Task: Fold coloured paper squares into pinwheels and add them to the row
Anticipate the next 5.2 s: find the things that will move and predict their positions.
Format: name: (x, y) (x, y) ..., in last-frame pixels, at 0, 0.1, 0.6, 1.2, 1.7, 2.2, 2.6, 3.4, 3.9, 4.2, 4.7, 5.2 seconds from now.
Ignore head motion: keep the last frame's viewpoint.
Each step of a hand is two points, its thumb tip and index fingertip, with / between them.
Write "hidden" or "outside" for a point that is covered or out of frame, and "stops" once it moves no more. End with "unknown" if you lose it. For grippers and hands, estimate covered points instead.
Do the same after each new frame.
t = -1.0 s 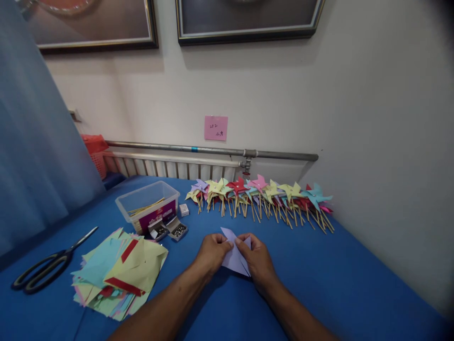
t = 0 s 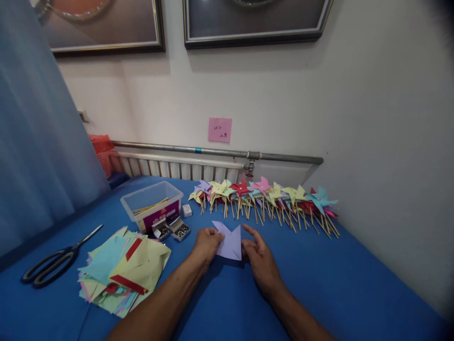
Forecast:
lavender paper pinwheel: (229, 242) (228, 241) (228, 242) (232, 247) (235, 250) (237, 249) stops
left hand: (226, 233)/(219, 238) (225, 233)/(218, 237) (227, 233)/(219, 237) (232, 237)/(224, 242) (234, 240)/(227, 245) (236, 241)/(230, 246) (237, 241)/(232, 246) (236, 239)/(231, 245) stops
right hand: (242, 239)/(239, 228) (241, 241)/(236, 231) (237, 246)/(233, 242) (236, 241)/(237, 248) (237, 241)/(241, 243) (239, 240)/(244, 232) (239, 241)/(244, 232) (237, 238)/(235, 240) stops

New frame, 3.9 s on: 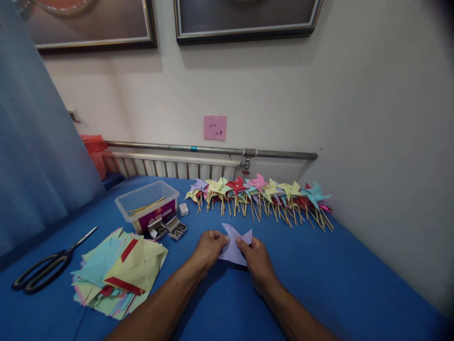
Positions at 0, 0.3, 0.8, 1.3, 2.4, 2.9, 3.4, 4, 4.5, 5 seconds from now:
left hand: (233, 236)/(227, 243) (232, 235)/(227, 244) (233, 235)/(229, 244) (233, 233)/(227, 241) (233, 242)/(232, 245) (232, 240)/(231, 239) (230, 241)/(232, 235) (232, 241)/(230, 238) (232, 243)/(227, 245) (234, 244)/(227, 246)

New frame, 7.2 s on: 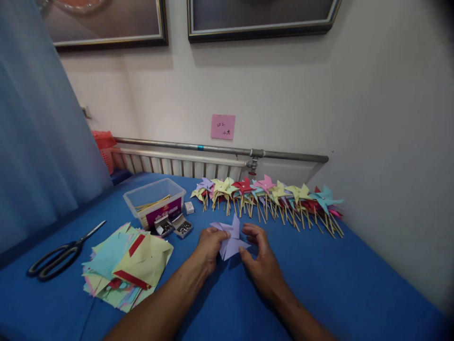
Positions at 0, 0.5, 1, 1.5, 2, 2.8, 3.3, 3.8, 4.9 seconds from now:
lavender paper pinwheel: (232, 239) (230, 237) (233, 237) (234, 239) (234, 238) (236, 242) (239, 246) stops
left hand: (232, 234)/(227, 233) (232, 234)/(227, 234) (236, 238)/(234, 235) (238, 239)/(237, 236) (238, 237)/(233, 237) (239, 240)/(234, 240) (246, 245)/(236, 245) (246, 244)/(236, 245) (238, 236)/(232, 241)
right hand: (241, 245)/(242, 229) (236, 249)/(231, 249) (239, 240)/(239, 248) (238, 243)/(240, 253) (238, 240)/(242, 251) (240, 239)/(240, 236) stops

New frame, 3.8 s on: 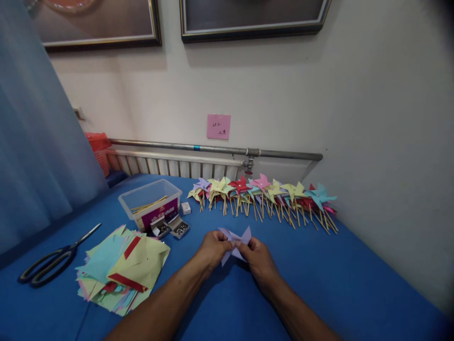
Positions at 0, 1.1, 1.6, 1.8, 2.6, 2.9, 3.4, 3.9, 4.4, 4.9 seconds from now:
lavender paper pinwheel: (236, 245) (236, 243) (240, 240) stops
left hand: (242, 242)/(233, 244) (234, 235)/(228, 241) (207, 227)/(208, 230) (189, 222)/(188, 225) (183, 228)/(182, 229) stops
right hand: (234, 239)/(231, 237) (237, 238)/(234, 236) (240, 235)/(238, 234) stops

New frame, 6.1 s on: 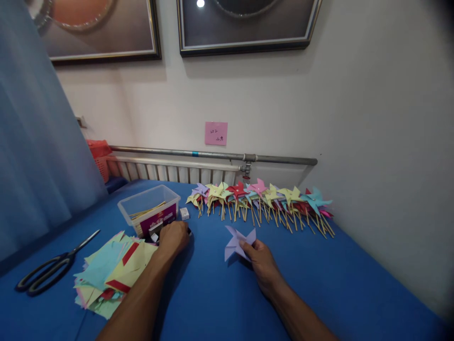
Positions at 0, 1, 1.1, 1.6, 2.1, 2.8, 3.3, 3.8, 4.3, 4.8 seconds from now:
left hand: (183, 231)/(185, 234) (207, 245)/(207, 246) (209, 246)/(209, 248) (207, 243)/(208, 246) (206, 242)/(207, 245) (214, 246)/(214, 251) (212, 249)/(216, 251) (208, 246)/(210, 249) (214, 247)/(216, 250) (220, 235)/(222, 240)

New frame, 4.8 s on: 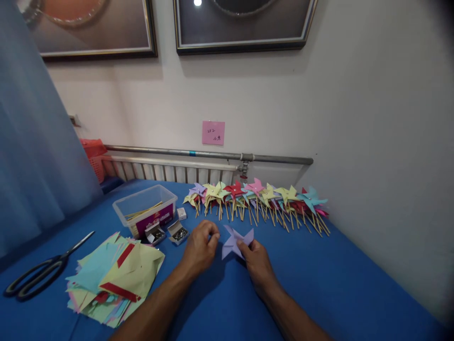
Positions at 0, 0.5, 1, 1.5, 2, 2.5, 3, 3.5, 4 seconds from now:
small metal thumbtack: (212, 236) (230, 246) (229, 246) hidden hidden hidden hidden hidden hidden
left hand: (216, 235)/(218, 240) (228, 250)/(231, 252) (228, 249)/(229, 251) (233, 252)/(231, 256) (229, 246)/(228, 251) (229, 245)/(226, 250) (230, 247)/(227, 252) (229, 245)/(226, 251) (226, 244)/(226, 250)

